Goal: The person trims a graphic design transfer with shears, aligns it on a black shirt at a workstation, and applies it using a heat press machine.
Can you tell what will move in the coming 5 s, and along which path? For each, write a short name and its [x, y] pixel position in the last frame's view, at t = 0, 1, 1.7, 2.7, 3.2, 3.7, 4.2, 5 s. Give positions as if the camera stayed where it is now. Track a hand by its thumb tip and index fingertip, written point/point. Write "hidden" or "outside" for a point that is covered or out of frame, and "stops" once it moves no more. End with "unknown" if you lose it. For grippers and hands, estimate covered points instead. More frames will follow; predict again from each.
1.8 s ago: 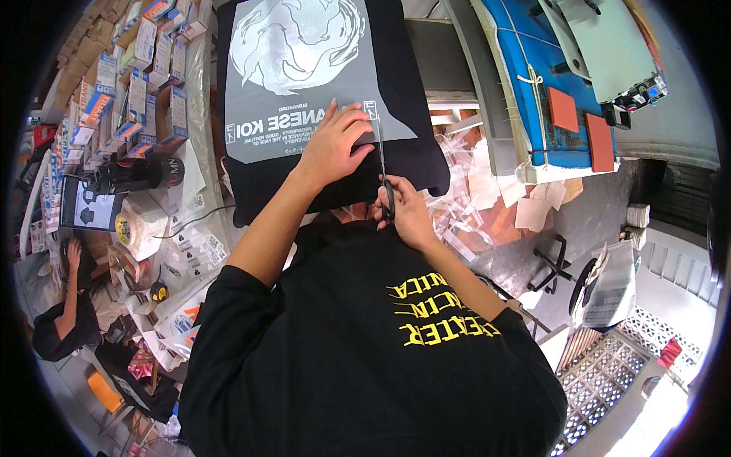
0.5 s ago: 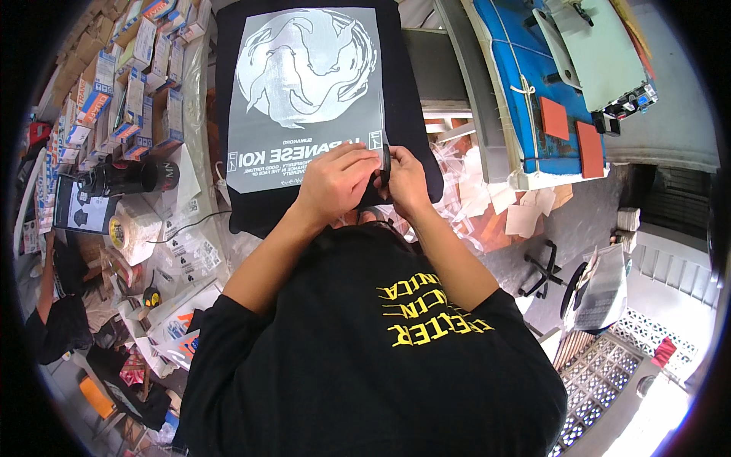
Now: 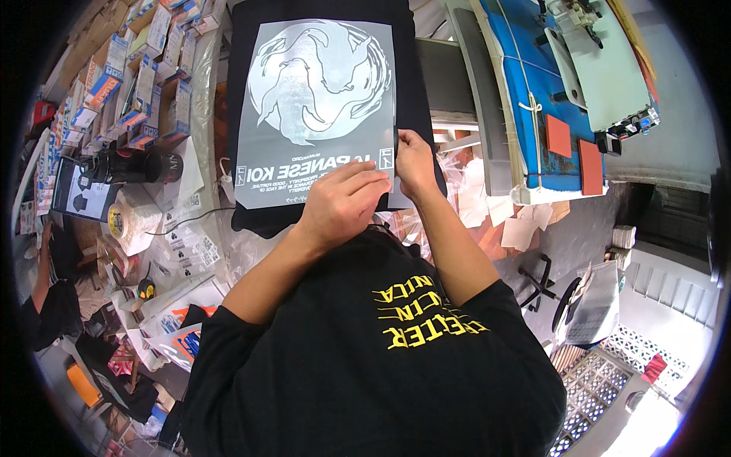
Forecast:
black-handled scissors: [396, 131] [400, 81] [677, 94] hidden hidden hidden hidden hidden
Japanese Koi transfer sheet: [320, 110] [307, 122] [350, 99] [321, 83] [321, 81] [318, 85] [318, 85] [324, 83]
left hand: [375, 192]/[384, 186] [335, 195]/[337, 188] [263, 150]/[263, 147] [276, 164]/[270, 140] [277, 163]/[272, 139] [239, 177]/[236, 173] [246, 176]/[243, 174] [274, 166]/[264, 139]
right hand: [393, 133]/[386, 134] [394, 93]/[396, 93] [677, 111]/[681, 104] [383, 149]/[394, 117] [385, 146]/[395, 116] [430, 142]/[438, 140] [437, 140]/[446, 141] [384, 150]/[390, 122]

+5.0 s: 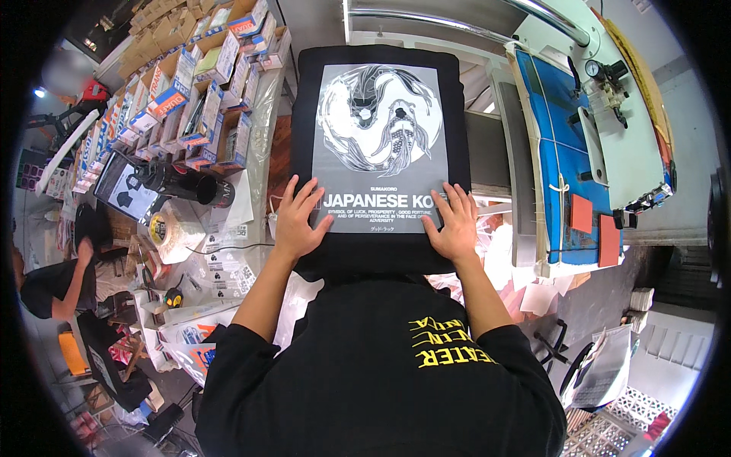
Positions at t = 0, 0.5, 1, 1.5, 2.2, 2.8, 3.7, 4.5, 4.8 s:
Japanese Koi transfer sheet: [380, 146] [381, 148] [380, 164] [379, 154] [372, 141] [381, 146] stops
plain black T-shirt: [380, 162] [380, 162] [379, 216] [381, 169] [381, 169] [381, 169] [381, 169] [381, 168] [376, 172]
left hand: [328, 217]/[322, 191] [319, 204]/[302, 175] [272, 295]/[277, 291] [307, 210]/[310, 201] [307, 212]/[308, 201] [321, 223]/[320, 217] [320, 225]/[320, 218] [287, 190]/[295, 195] [266, 201]/[267, 196]
right hand: [428, 218]/[436, 193] [435, 212]/[445, 189] [489, 278]/[484, 280] [436, 228]/[444, 217] [428, 228]/[436, 218] [430, 228]/[434, 216] [435, 226]/[441, 214] [472, 194]/[458, 197] [489, 205]/[493, 195]

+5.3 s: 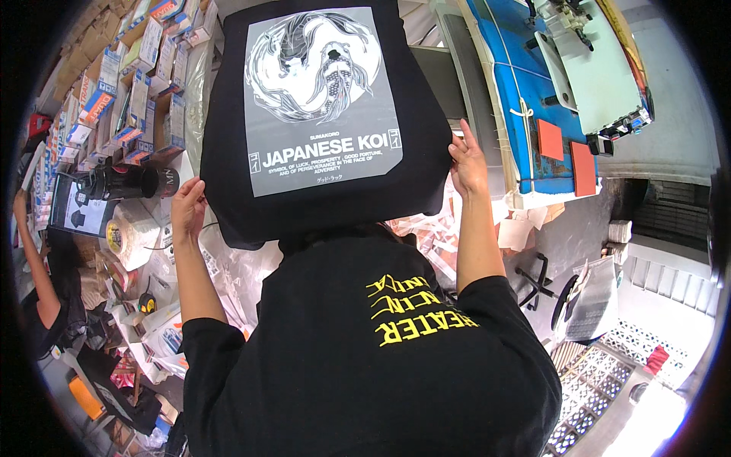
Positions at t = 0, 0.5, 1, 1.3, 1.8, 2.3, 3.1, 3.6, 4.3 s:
plain black T-shirt: [326, 120] [321, 112] [319, 109] [321, 110] [319, 106] [318, 111] [322, 246] stops
blue heat press head with control box: [546, 80] [546, 80] [546, 80] [546, 80] [546, 80] [546, 80] [546, 80] [545, 75] [429, 92]
left hand: [199, 183]/[200, 176] [222, 163]/[240, 165] [212, 75]/[236, 70] [203, 62]/[214, 59] [209, 85]/[212, 84] [196, 94]/[196, 87] [263, 179]/[261, 169] [266, 176]/[260, 166] [267, 171]/[261, 162]
right hand: [449, 147]/[459, 122] [426, 128]/[414, 132] [417, 49]/[401, 57] [426, 36]/[423, 38] [420, 51]/[415, 50] [429, 61]/[433, 43] [612, 143]/[617, 150] [586, 124]/[594, 134] [477, 117]/[550, 95]

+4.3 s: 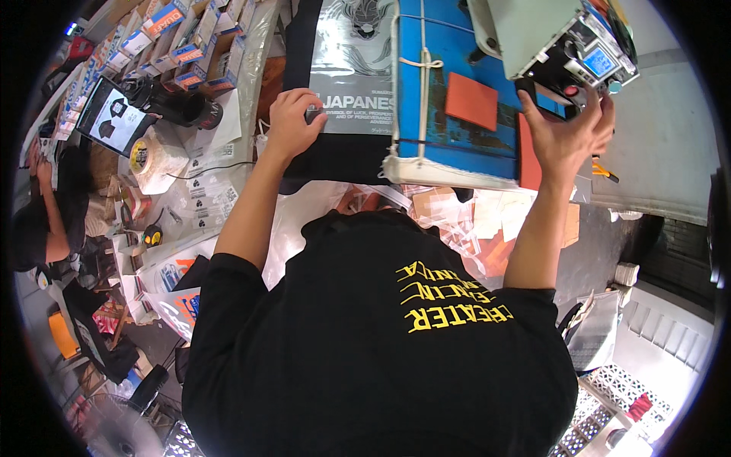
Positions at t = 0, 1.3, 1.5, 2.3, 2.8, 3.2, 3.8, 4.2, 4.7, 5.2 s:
blue heat press head with control box: [485, 74] [383, 75] stops
translucent carrier film of the oni print: hidden [386, 446] [386, 446] [386, 446] [386, 446] [386, 446] [389, 445] [382, 441] [331, 424] [228, 382]
left hand: [321, 115]/[318, 105] [328, 254]/[328, 253] [354, 265]/[354, 266] [404, 319]/[404, 318] [380, 373]/[373, 371] [416, 418]/[420, 427] [427, 415]/[428, 421] [426, 412]/[423, 421] [429, 411]/[426, 421] [418, 417]/[413, 428]
right hand: [529, 93]/[589, 81] [375, 48]/outside [443, 76]/[459, 45] [373, 61]/[380, 17] [375, 35]/[381, 1] [320, 444]/[307, 450] [420, 422]/[422, 424] [410, 423]/[408, 423] [314, 449]/[311, 448] [215, 354]/[213, 354]

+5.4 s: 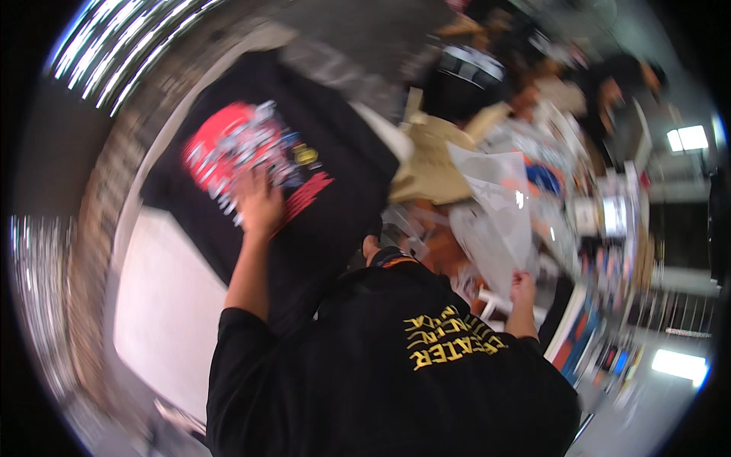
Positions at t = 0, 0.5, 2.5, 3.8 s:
translucent carrier film of the oni print: [497, 211] [501, 307] [482, 252] [512, 261]
left hand: [277, 187]/[263, 168] [273, 176]/[250, 162] [465, 256]/[462, 258] [504, 278]/[500, 278]
right hand: [520, 273]/[522, 270] [462, 354]/[465, 351] [476, 262]/[477, 257] [596, 336]/[590, 345]

